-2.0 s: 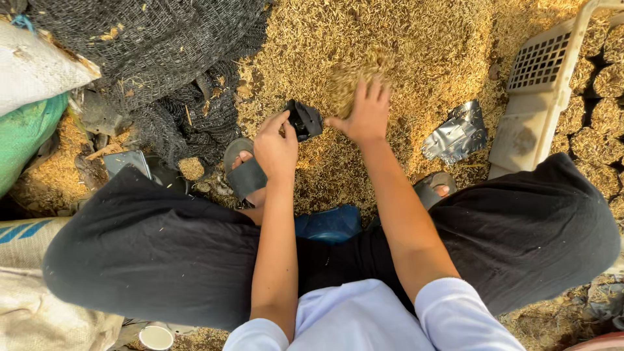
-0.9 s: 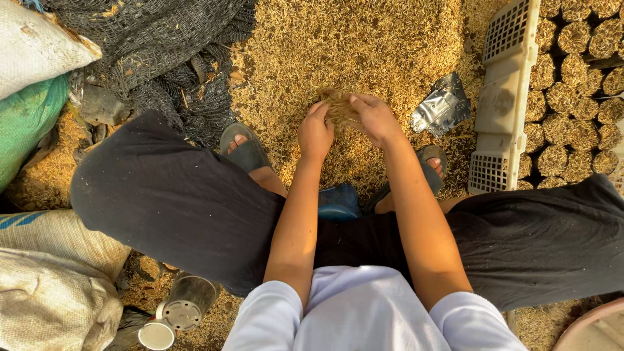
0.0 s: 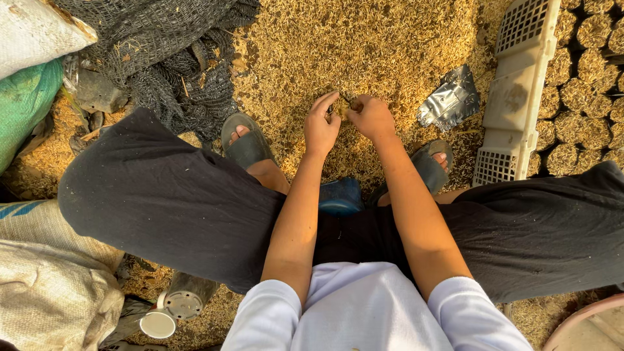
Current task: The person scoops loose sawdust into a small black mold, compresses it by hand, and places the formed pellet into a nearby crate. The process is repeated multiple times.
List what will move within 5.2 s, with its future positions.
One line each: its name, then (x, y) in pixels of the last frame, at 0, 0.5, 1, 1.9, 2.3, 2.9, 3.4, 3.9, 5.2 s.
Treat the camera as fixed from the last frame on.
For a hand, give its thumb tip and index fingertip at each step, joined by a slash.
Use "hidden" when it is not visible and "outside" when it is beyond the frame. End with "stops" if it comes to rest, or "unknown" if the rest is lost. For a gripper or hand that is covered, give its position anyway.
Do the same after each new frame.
small black plastic bag mold: (341, 107) (344, 103) (348, 112) (309, 92) (334, 105) (321, 98) (241, 106) (249, 106) (263, 104)
left hand: (335, 114)/(338, 89) (335, 110)/(332, 83) (339, 114)/(342, 88) (302, 107)/(302, 85) (326, 112)/(326, 84) (318, 106)/(313, 75) (238, 114)/(216, 96) (247, 114)/(225, 94) (262, 111)/(244, 92)
right hand: (345, 110)/(355, 108) (354, 96)/(361, 93) (364, 105)/(364, 111) (327, 137)/(355, 80) (348, 143)/(342, 127) (333, 83)/(346, 63) (309, 149)/(276, 131) (333, 120)/(314, 102) (331, 107)/(356, 137)

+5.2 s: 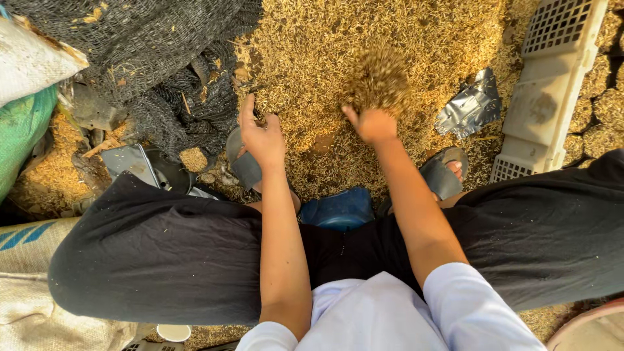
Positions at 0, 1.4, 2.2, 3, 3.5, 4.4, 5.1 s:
small black plastic bag mold: (267, 103) (279, 99) (246, 97) (249, 104) (264, 91) (264, 92) (272, 86)
left hand: (267, 111)/(248, 91) (279, 100)/(260, 76) (249, 110)/(220, 91) (251, 118)/(226, 101) (267, 104)/(242, 82) (263, 101)/(239, 80) (273, 97)/(251, 75)
right hand: (339, 104)/(365, 133) (385, 105)/(410, 117) (291, 121)/(283, 88) (420, 23)/outside (358, 85)/(398, 56) (366, 67)/(367, 80) (339, 133)/(347, 159)

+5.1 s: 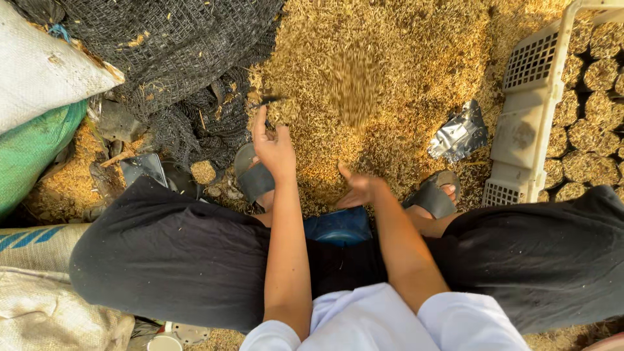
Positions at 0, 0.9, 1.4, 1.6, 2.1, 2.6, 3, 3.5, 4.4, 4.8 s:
small black plastic bag mold: (279, 112) (263, 129) (275, 122) (272, 117) (322, 121) (278, 117) (267, 128) (281, 126) (339, 122) (342, 129)
left hand: (279, 122)/(260, 102) (263, 143)/(243, 126) (274, 134)/(256, 115) (271, 125)/(252, 106) (320, 124)/(313, 97) (276, 130)/(260, 106) (265, 141)/(247, 121) (278, 138)/(265, 116) (337, 133)/(328, 107) (342, 133)/(335, 103)
right hand: (339, 158)/(346, 184) (385, 60)/(360, 78) (340, 62)/(368, 19) (327, 121)/(340, 78) (368, 110)/(381, 100) (316, 98)/(353, 75) (310, 157)/(286, 148) (342, 55)/(365, 12) (377, 115)/(385, 111) (359, 94)/(368, 90)

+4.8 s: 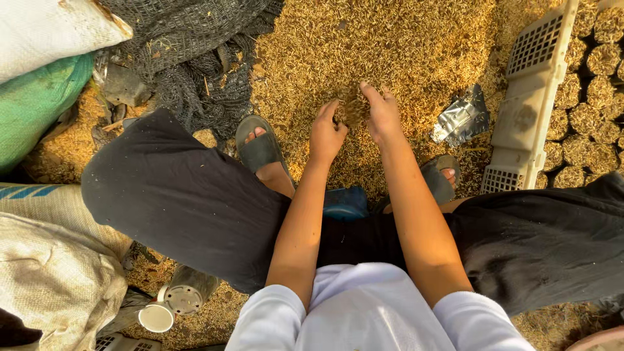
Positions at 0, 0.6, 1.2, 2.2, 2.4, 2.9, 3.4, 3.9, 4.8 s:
small black plastic bag mold: (345, 113) (341, 116) (340, 119) (342, 120) (345, 122) (342, 129) (342, 127) (338, 130) (339, 132)
left hand: (344, 117)/(339, 86) (333, 104)/(333, 92) (336, 104)/(327, 105) (326, 90)/(330, 91) (346, 95)/(348, 88) (345, 106)/(347, 102) (344, 103)/(341, 99) (336, 95)/(344, 97) (329, 113)/(329, 104)
right hand: (364, 77)/(373, 75) (349, 123)/(352, 89) (349, 142)/(339, 106) (333, 150)/(343, 112) (325, 147)/(341, 110) (336, 151)/(335, 124) (334, 128)/(352, 118) (327, 148)/(341, 113) (346, 155)/(332, 125)

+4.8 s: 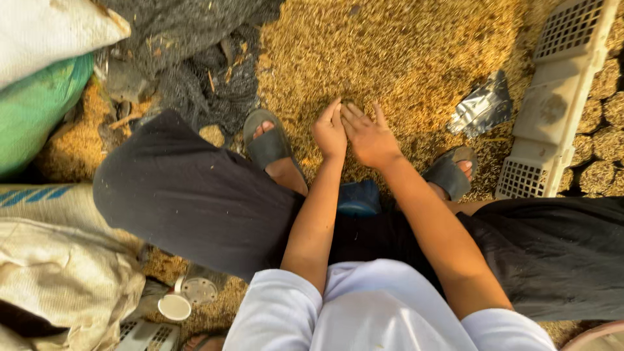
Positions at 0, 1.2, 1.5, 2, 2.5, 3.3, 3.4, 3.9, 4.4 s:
left hand: (339, 100)/(338, 90) (359, 101)/(362, 99) (329, 87)/(330, 104) (341, 105)/(334, 112) (347, 105)/(325, 117) (364, 110)/(359, 95) (366, 113)/(367, 102) (362, 86)/(361, 81) (346, 129)/(348, 143)
right hand: (357, 143)/(342, 112) (339, 149)/(350, 110) (347, 142)/(350, 108) (341, 147)/(335, 111) (347, 132)/(349, 107) (315, 143)/(343, 110) (318, 144)/(346, 111) (350, 122)/(348, 115) (349, 127)/(351, 126)

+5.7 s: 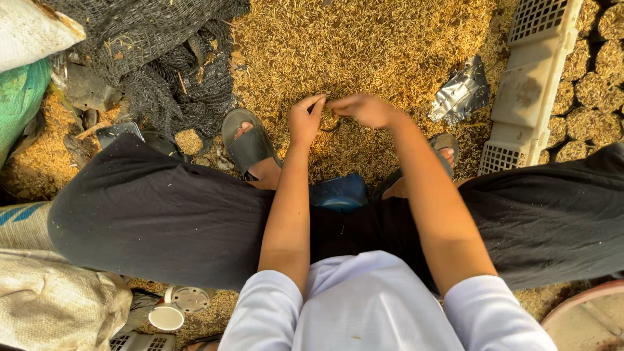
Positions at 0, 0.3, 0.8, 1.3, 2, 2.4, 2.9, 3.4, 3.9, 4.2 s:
small black plastic bag mold: (327, 116) (327, 114) (326, 111) (328, 106) (330, 102) (334, 105) (328, 105) (328, 105) (335, 107) (331, 109)
left hand: (329, 93)/(329, 86) (344, 100)/(343, 89) (340, 96)/(339, 92) (321, 101)/(315, 92) (333, 105)/(317, 103) (329, 95)/(328, 89) (309, 79)/(300, 86) (323, 97)/(313, 106) (333, 83)/(329, 83) (249, 70)/(241, 65)
right hand: (336, 115)/(319, 100) (358, 100)/(358, 79) (358, 106)/(368, 87) (328, 102)/(334, 96) (331, 86)/(338, 101) (333, 96)/(347, 105) (354, 115)/(352, 98) (328, 95)/(330, 83) (353, 104)/(354, 86) (341, 111)/(346, 88)

